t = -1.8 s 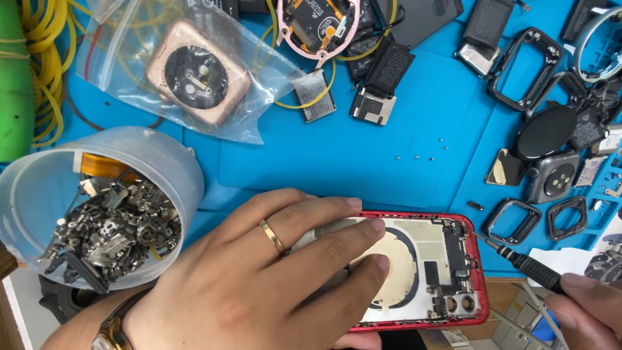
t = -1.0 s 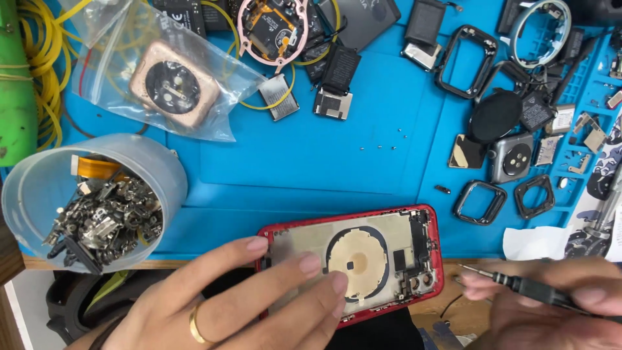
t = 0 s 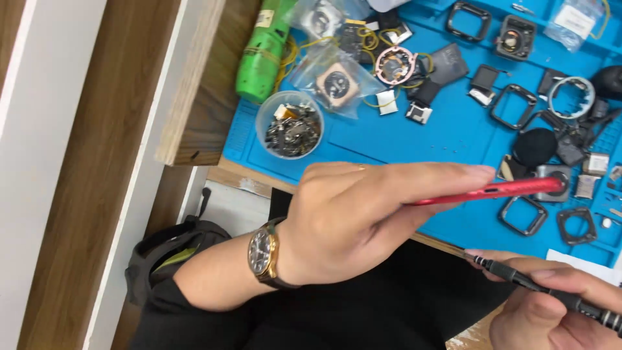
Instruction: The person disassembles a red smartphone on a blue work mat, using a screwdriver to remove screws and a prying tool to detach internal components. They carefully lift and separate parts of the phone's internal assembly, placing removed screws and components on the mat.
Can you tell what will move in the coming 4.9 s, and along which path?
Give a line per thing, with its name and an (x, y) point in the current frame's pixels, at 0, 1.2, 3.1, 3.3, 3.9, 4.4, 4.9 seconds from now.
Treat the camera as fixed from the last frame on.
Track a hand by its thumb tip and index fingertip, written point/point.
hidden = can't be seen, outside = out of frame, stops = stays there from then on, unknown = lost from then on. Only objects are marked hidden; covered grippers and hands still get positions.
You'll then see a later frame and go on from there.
red smartphone housing: (486, 192) (476, 193) (379, 235) (376, 239) (391, 223) stops
black precision screwdriver: (552, 294) (489, 299) hidden hidden hidden hidden hidden
blue-handled prying tool: hidden hidden (611, 301) (564, 306) (534, 266) (542, 299) (534, 287)
left hand: (444, 194)/(468, 180) (402, 187)/(413, 172) (384, 267)/(365, 161) (378, 268)/(368, 179) (413, 246)/(416, 207) (409, 223)/(417, 202) (402, 228)/(410, 202)
right hand: (542, 290)/(550, 270) (477, 295)/(511, 285) (610, 318)/(615, 302) (571, 335)/(580, 299) (522, 255)/(543, 254) (521, 316)/(518, 281) (494, 298)/(526, 255)

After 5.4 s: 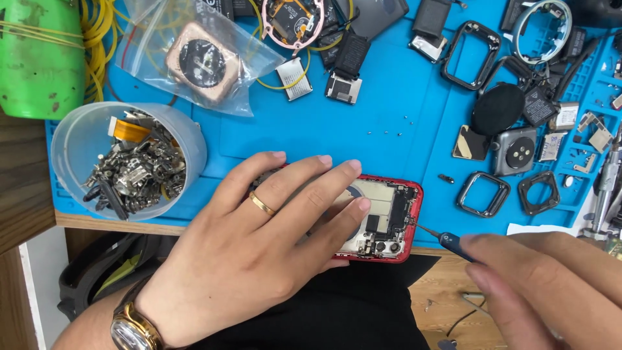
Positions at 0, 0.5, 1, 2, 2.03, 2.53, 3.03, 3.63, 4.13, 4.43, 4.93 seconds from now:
blue-handled prying tool: (468, 251) (503, 260) (499, 189) (535, 220) (536, 221) (551, 268) (535, 277) (513, 288) (456, 288) (453, 292) (436, 302)
left hand: (350, 235)/(356, 207) (395, 218)/(395, 210) (419, 168)/(411, 155) (425, 177)/(428, 148) (425, 178)/(427, 149) (441, 155)/(420, 142) (376, 279)/(361, 200) (361, 261)/(354, 202) (343, 228)/(348, 205) (332, 226)/(345, 202) (329, 221)/(341, 201)
right hand: (475, 273)/(458, 237) (518, 313)/(486, 262) (484, 214)/(494, 177) (544, 229)/(557, 211) (546, 232)/(558, 214) (568, 279)/(568, 257) unknown

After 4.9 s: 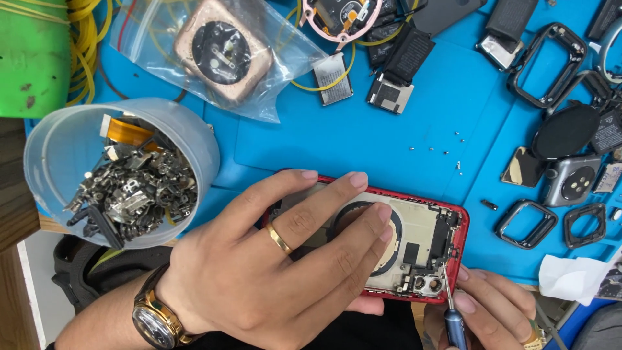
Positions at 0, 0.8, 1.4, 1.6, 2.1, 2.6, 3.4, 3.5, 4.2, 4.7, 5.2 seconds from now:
blue-handled prying tool: (455, 326) (466, 325) (487, 327) (473, 331) (492, 343) (498, 327) (564, 322) (553, 337) (528, 338) (534, 342) (510, 348)
left hand: (378, 268)/(385, 235) (363, 270)/(378, 232) (365, 264)/(377, 238) (371, 266)/(381, 239) (376, 271)/(384, 238) (402, 318)/(392, 241) (377, 266)/(390, 240) (380, 267)/(389, 239) (406, 311)/(395, 237) (403, 317)/(393, 244) (403, 319)/(389, 243)
right hand: (431, 319)/(465, 290) (458, 335)/(476, 287) (490, 334)/(481, 285) (470, 348)/(473, 286) (478, 341)/(473, 285) (508, 339)/(483, 288) (588, 345)/(581, 308) outside/(574, 321) outside/(521, 317) outside/(518, 314) (485, 348)/(513, 324)

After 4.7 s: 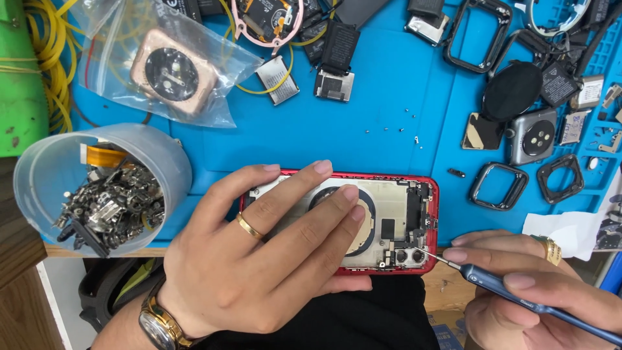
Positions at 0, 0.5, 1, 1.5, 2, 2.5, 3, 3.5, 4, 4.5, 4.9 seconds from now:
red smartphone housing: (339, 223) (336, 225) (337, 223) (335, 221) (331, 217) (322, 209) (322, 211) (322, 209) (321, 211) stops
blue-handled prying tool: (520, 296) (492, 302) (461, 301) (471, 299) (489, 288) (478, 285) (453, 291) (463, 289) (468, 296) (435, 289) (442, 288)
left hand: (378, 285)/(358, 219) (377, 286)/(354, 219) (380, 285)/(355, 219) (372, 282)/(353, 215) (344, 229)/(350, 214) (336, 245)/(340, 205) (334, 244)/(341, 202) (333, 252)/(340, 202) (321, 235)/(341, 205) (325, 237)/(342, 210) (324, 239)/(340, 211)
right hand: (496, 322)/(500, 271) (471, 308)/(491, 280) (444, 312)/(463, 296) (447, 329)/(471, 274) (509, 324)/(475, 264) (484, 327)/(459, 265) (442, 316)/(441, 267) (456, 309)/(452, 258) (473, 313)/(454, 259) (417, 311)/(427, 283) (423, 305)/(438, 284)

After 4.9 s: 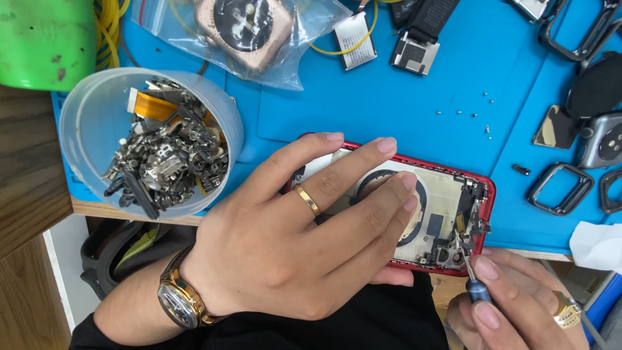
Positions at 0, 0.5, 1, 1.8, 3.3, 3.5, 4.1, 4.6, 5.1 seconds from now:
red smartphone housing: (389, 206) (399, 208) (399, 206) (400, 205) (404, 200) (404, 199) (402, 199) (397, 206) (399, 208)
blue-handled prying tool: (479, 295) (495, 300) (513, 306) (470, 296) (480, 282) (484, 286) (498, 263) (548, 322) (573, 262)
left hand: (401, 236)/(407, 205) (426, 251)/(424, 209) (417, 228)/(425, 208) (423, 238)/(423, 206) (423, 221)/(428, 197) (422, 224)/(429, 199) (423, 224)/(431, 199) (421, 230)/(427, 200) (426, 227)/(429, 205)
right hand: (451, 309)/(480, 291) (470, 317)/(488, 286) (510, 349)/(511, 292) (460, 312)/(470, 273) (464, 309)/(483, 279) (485, 317)/(496, 274) (472, 286)/(498, 258) (543, 321)/(518, 274) (554, 273)/(578, 232)

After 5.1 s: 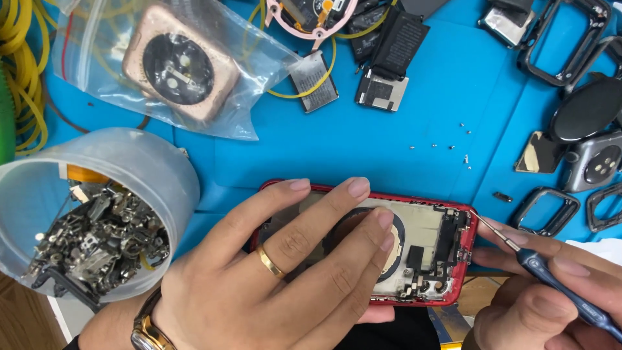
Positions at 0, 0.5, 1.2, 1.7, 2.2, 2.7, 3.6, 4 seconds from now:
blue-handled prying tool: (552, 278) (545, 272) stops
left hand: (392, 266)/(396, 240) (391, 261)/(395, 229) (391, 263)/(394, 229) (392, 265)/(395, 229) (393, 263)/(395, 229) (391, 265)/(395, 228) (394, 256)/(395, 224) (391, 252)/(395, 221)
right hand: (533, 290)/(557, 246) (564, 288)/(563, 252) (568, 282)/(561, 242) (571, 286)/(562, 244) (570, 285)/(561, 244) (574, 286)/(554, 240) (569, 286)/(559, 242) (564, 280)/(555, 245)

